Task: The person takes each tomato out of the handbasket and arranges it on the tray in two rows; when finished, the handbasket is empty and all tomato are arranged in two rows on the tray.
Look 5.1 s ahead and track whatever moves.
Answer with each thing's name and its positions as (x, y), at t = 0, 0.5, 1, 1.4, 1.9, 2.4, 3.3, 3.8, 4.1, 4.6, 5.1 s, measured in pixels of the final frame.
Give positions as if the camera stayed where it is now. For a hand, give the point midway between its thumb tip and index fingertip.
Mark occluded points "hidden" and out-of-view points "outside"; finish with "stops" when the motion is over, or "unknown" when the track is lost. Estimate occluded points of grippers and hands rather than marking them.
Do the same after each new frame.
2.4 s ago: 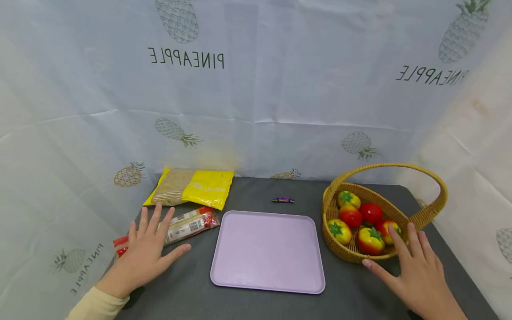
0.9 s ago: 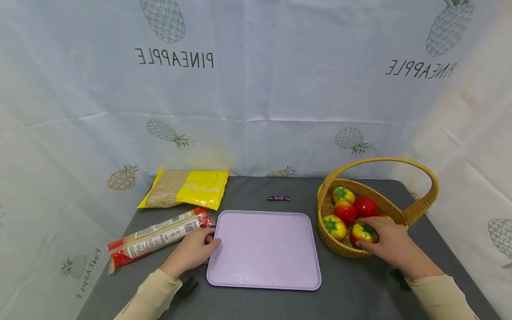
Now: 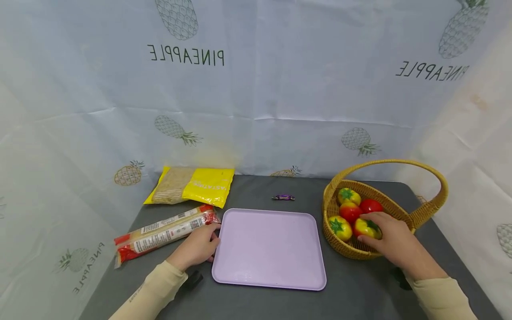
yellow-red tomato with green stem: (367, 229) (331, 214) (271, 216) (250, 221) (243, 222) stops
right hand: (362, 231) (325, 219) (264, 220) (244, 224) (235, 226) (235, 225) (243, 220) (326, 224) (376, 223) (385, 226) (386, 227)

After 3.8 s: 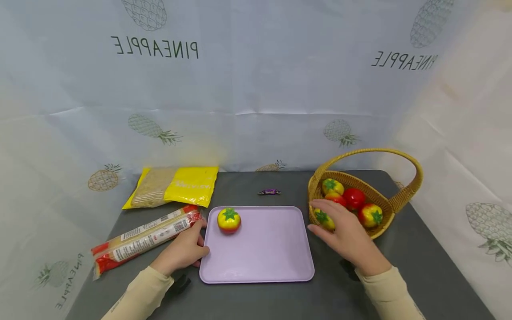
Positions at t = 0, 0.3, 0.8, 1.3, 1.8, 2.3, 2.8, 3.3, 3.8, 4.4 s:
yellow-red tomato with green stem: (370, 215) (370, 215) (371, 216) (370, 215) (370, 215) (354, 207) (304, 209) (270, 218) (263, 223) (260, 222)
right hand: (311, 218) (359, 214) (369, 215) (369, 216) (369, 215) (352, 209) (300, 213) (266, 221) (258, 225) (254, 224)

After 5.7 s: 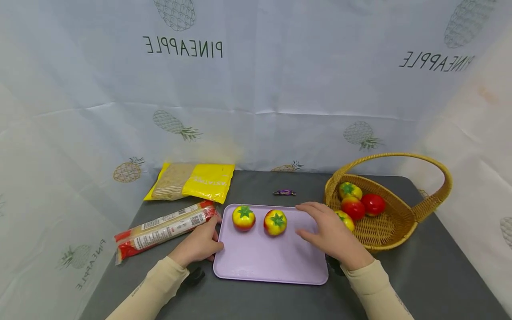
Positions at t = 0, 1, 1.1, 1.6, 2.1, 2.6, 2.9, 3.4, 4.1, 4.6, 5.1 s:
yellow-red tomato with green stem: (344, 220) (342, 221) (342, 221) (342, 221) (344, 221) (343, 210) (317, 212) (302, 221) stops
right hand: (297, 224) (345, 224) (344, 224) (342, 225) (344, 224) (344, 212) (319, 215) (301, 223) stops

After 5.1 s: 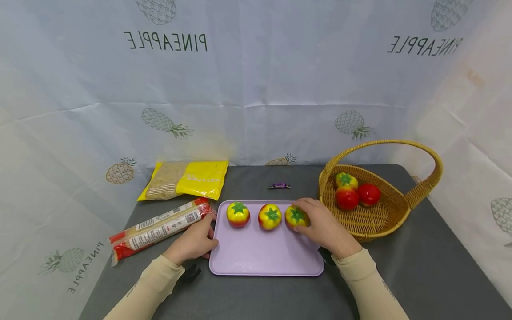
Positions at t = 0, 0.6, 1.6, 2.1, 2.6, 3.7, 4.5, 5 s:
yellow-red tomato with green stem: (346, 182) (346, 182) (346, 181) (343, 183) (339, 186) (292, 225) (237, 244) (234, 246)
right hand: (294, 219) (329, 204) (347, 177) (345, 181) (339, 186) (289, 229) (233, 249) (230, 250)

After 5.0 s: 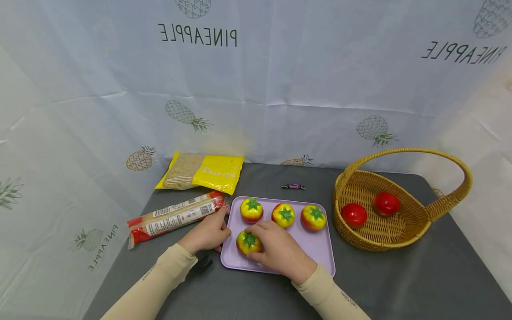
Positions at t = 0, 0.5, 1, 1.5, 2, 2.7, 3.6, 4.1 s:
right hand: (246, 247) (244, 247) (244, 245) (257, 239) (358, 217) (395, 203) (389, 207) (390, 207)

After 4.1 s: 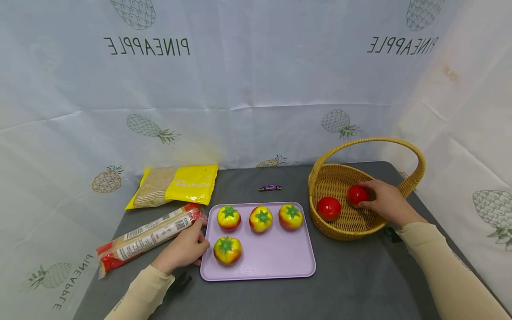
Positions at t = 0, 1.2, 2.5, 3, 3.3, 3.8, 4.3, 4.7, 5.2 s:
red tomato: (358, 196) (352, 194) (265, 245) (264, 249) (264, 249) (263, 251) stops
right hand: (361, 196) (356, 196) (266, 250) (263, 256) (264, 256) (262, 257) (262, 256) (278, 239) (339, 207)

